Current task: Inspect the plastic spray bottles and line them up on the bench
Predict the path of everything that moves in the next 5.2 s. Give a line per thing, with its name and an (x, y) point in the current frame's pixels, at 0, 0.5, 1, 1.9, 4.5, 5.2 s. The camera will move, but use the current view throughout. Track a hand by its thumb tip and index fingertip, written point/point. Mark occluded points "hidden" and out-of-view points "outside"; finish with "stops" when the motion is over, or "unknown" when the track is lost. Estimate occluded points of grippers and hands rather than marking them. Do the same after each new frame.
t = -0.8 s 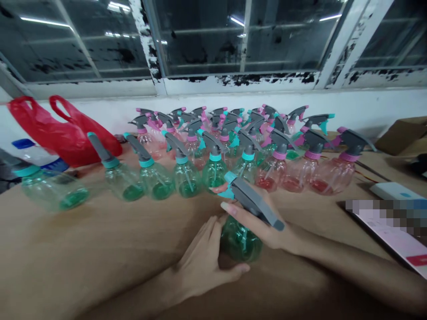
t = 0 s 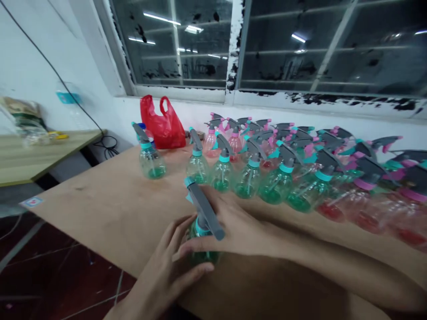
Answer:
green spray bottle with grey and teal trigger: (202, 240) (164, 182) (172, 169) (173, 160) stops
green spray bottle with grey and teal trigger: (197, 165) (197, 165) (196, 168) (193, 187) (327, 223) (328, 225)
left hand: (207, 260)/(202, 225) (163, 190)/(155, 176) (171, 177)/(165, 163) (190, 198)/(179, 172) (304, 261)/(297, 219) (303, 258)/(297, 219)
right hand: (185, 253)/(183, 193) (192, 138)/(199, 138) (185, 141)/(196, 137) (184, 156)/(191, 156) (334, 193)/(323, 185) (331, 196)/(324, 186)

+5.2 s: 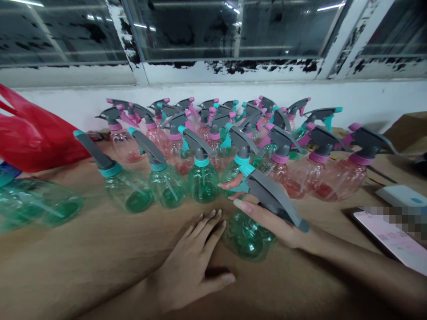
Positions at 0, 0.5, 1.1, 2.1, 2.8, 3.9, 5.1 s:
right hand: (236, 206)/(231, 192) (235, 205)/(232, 194) (235, 205)/(229, 192) (235, 207)/(231, 194) (235, 207)/(230, 194) (237, 208)/(231, 194) (239, 216)/(230, 197)

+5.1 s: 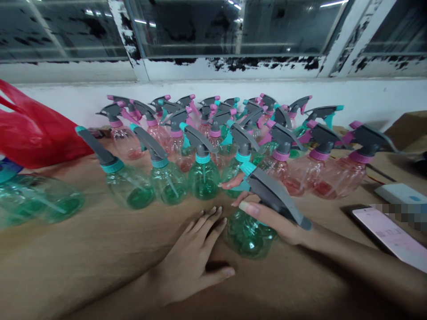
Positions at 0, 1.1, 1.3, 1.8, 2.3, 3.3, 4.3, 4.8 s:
green spray bottle with grey and teal trigger: (252, 227) (252, 226) (252, 227) (251, 224) (251, 224) (252, 225) (211, 256) outside
left hand: (233, 272)/(226, 223) (233, 273)/(226, 222) (233, 272)/(226, 222) (233, 272)/(226, 222) (233, 273)/(226, 222) (232, 274)/(226, 223) (212, 299)/(200, 234) unknown
right hand: (240, 210)/(231, 193) (238, 206)/(231, 193) (238, 206)/(232, 192) (239, 205)/(234, 191) (238, 206)/(233, 191) (238, 202)/(233, 192) (200, 230)/(190, 207) outside

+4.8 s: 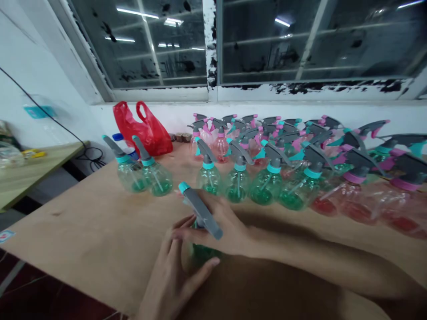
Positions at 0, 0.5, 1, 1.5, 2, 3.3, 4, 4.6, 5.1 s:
green spray bottle with grey and teal trigger: (204, 238) (174, 196) (179, 181) (182, 173) stops
green spray bottle with grey and teal trigger: (210, 178) (210, 178) (207, 180) (206, 183) (223, 228) (315, 239) (333, 230) stops
right hand: (176, 234)/(179, 201) (202, 163)/(202, 153) (200, 150)/(207, 144) (198, 154)/(200, 145) (223, 196)/(221, 187) (330, 207)/(322, 197) (340, 200)/(329, 191) (343, 195)/(335, 201) (339, 200)/(330, 190)

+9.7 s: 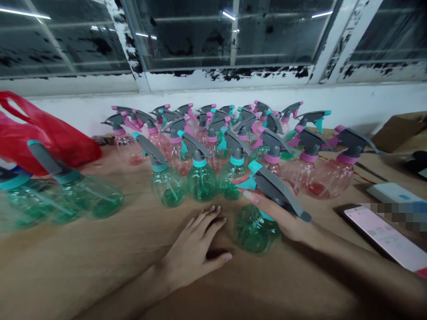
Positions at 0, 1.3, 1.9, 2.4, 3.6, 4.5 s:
right hand: (247, 196)/(243, 188) (246, 197)/(242, 188) (249, 191)/(247, 198) (245, 195)/(244, 190) (244, 197)/(240, 187) (248, 198)/(246, 198)

